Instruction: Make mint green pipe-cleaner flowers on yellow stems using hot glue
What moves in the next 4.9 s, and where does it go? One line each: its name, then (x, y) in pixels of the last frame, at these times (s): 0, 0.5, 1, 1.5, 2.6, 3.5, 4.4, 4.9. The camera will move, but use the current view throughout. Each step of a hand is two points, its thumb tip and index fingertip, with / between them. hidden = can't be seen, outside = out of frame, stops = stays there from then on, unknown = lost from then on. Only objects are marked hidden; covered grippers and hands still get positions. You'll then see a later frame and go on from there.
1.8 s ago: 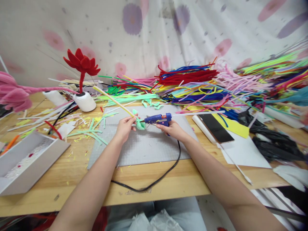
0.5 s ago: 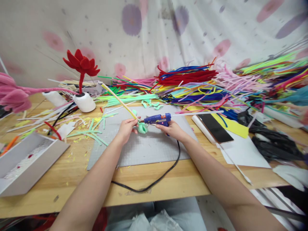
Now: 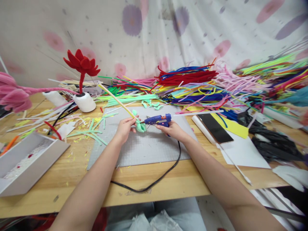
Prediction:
blue hot glue gun: (158, 120) (158, 120) (158, 121) (158, 123) (174, 113) (179, 115) stops
mint green pipe-cleaner flower on yellow stem: (137, 122) (137, 121) (135, 120) (134, 119) (131, 118) (139, 123) stops
left hand: (139, 119)/(140, 120) (138, 118)/(140, 119) (135, 117)/(138, 117) (133, 117)/(135, 116) (128, 115)/(131, 113) (140, 119)/(143, 118) (143, 123)/(144, 121) (141, 125)/(144, 122)
right hand: (155, 126)/(159, 129) (155, 126)/(160, 129) (155, 128)/(160, 131) (155, 129)/(160, 131) (171, 116)/(174, 117) (142, 128)/(145, 124) stops

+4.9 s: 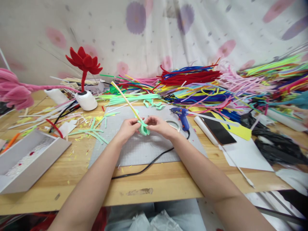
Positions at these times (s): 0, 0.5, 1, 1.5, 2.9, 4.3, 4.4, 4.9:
left hand: (143, 124)/(146, 122) (144, 124)/(146, 121) (146, 126)/(148, 125) (145, 126)/(148, 126) (141, 117)/(144, 118) (144, 119)/(145, 119) stops
right hand: (144, 128)/(146, 124) (145, 128)/(145, 125) (144, 122)/(146, 123) (143, 122)/(146, 124) (146, 122)/(143, 119) stops

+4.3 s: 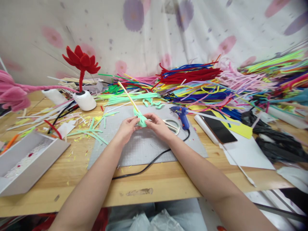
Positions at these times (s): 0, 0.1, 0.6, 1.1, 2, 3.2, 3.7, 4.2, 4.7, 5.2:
left hand: (142, 118)/(144, 119) (142, 119)/(144, 119) (142, 120)/(144, 119) (142, 121)/(145, 120) (142, 117)/(144, 115) (140, 116)/(142, 112) (143, 119)/(141, 110) unknown
right hand: (144, 121)/(143, 117) (144, 122)/(143, 118) (145, 121)/(143, 118) (144, 122)/(142, 118) (145, 120)/(146, 117) (143, 121)/(146, 117) (148, 116)/(147, 113) (147, 117)/(146, 113) (147, 116)/(146, 113) (154, 111)/(155, 119)

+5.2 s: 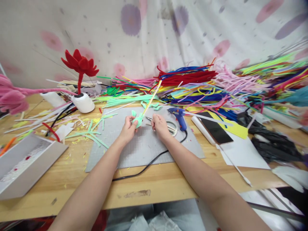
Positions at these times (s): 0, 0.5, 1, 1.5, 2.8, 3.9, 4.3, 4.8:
mint green pipe-cleaner flower on yellow stem: (141, 117) (144, 119) (144, 121) (144, 121) (150, 117) (144, 127) stops
left hand: (139, 120)/(135, 120) (142, 122)/(138, 121) (143, 122)/(139, 122) (132, 115)/(136, 118) (140, 122)/(141, 120) (141, 120)/(149, 126) (143, 124)/(147, 125) (144, 125)/(147, 126)
right hand: (151, 113)/(153, 120) (144, 114)/(149, 110) (143, 117)/(149, 113) (145, 116)/(151, 113) (151, 114)/(157, 112) (144, 121)/(148, 118) (141, 122)/(146, 118) (141, 122)/(145, 117)

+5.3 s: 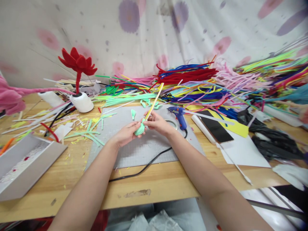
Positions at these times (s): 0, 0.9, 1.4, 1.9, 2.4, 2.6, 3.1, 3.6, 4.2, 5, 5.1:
mint green pipe-cleaner flower on yellow stem: (142, 125) (143, 124) (142, 121) (134, 118) (131, 116) (131, 117) (128, 114) (130, 115) (133, 115) (128, 114) (128, 113)
left hand: (143, 123)/(146, 126) (143, 124)/(146, 126) (141, 123)/(145, 125) (134, 118)/(138, 119) (130, 116)/(134, 116) (131, 116)/(134, 116) (127, 114)/(132, 114) (130, 116)/(135, 116) (136, 120)/(134, 117) (130, 118)/(129, 115) (129, 118)/(127, 114)
right hand: (143, 123)/(144, 115) (143, 121)/(145, 115) (142, 116)/(142, 115) (131, 115)/(133, 115) (128, 113)/(130, 115) (128, 114)/(130, 115) (138, 102)/(138, 109) (139, 105)/(139, 111) (129, 114)/(133, 115) (162, 125)/(162, 122) (163, 126)/(163, 122)

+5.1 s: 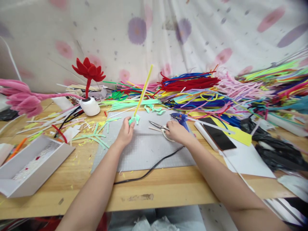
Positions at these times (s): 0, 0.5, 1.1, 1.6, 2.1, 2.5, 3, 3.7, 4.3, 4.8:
blue hot glue gun: (180, 119) (180, 119) (181, 119) (174, 111) (162, 115) stops
left hand: (134, 123)/(132, 119) (134, 123)/(132, 118) (134, 120)/(133, 120) (136, 124)/(135, 118) (137, 126)/(137, 119) (138, 126)/(138, 119) (138, 125)/(138, 119) (138, 125)/(137, 120) (138, 125)/(137, 120) (140, 124)/(139, 123)
right hand: (167, 131)/(167, 127) (157, 124)/(157, 124) (178, 127)/(182, 126) (169, 120)/(168, 123) (158, 124)/(161, 126) (157, 125)/(160, 126) (157, 125)/(161, 126) (157, 125)/(157, 123) (156, 125)/(155, 123) (156, 125)/(154, 121)

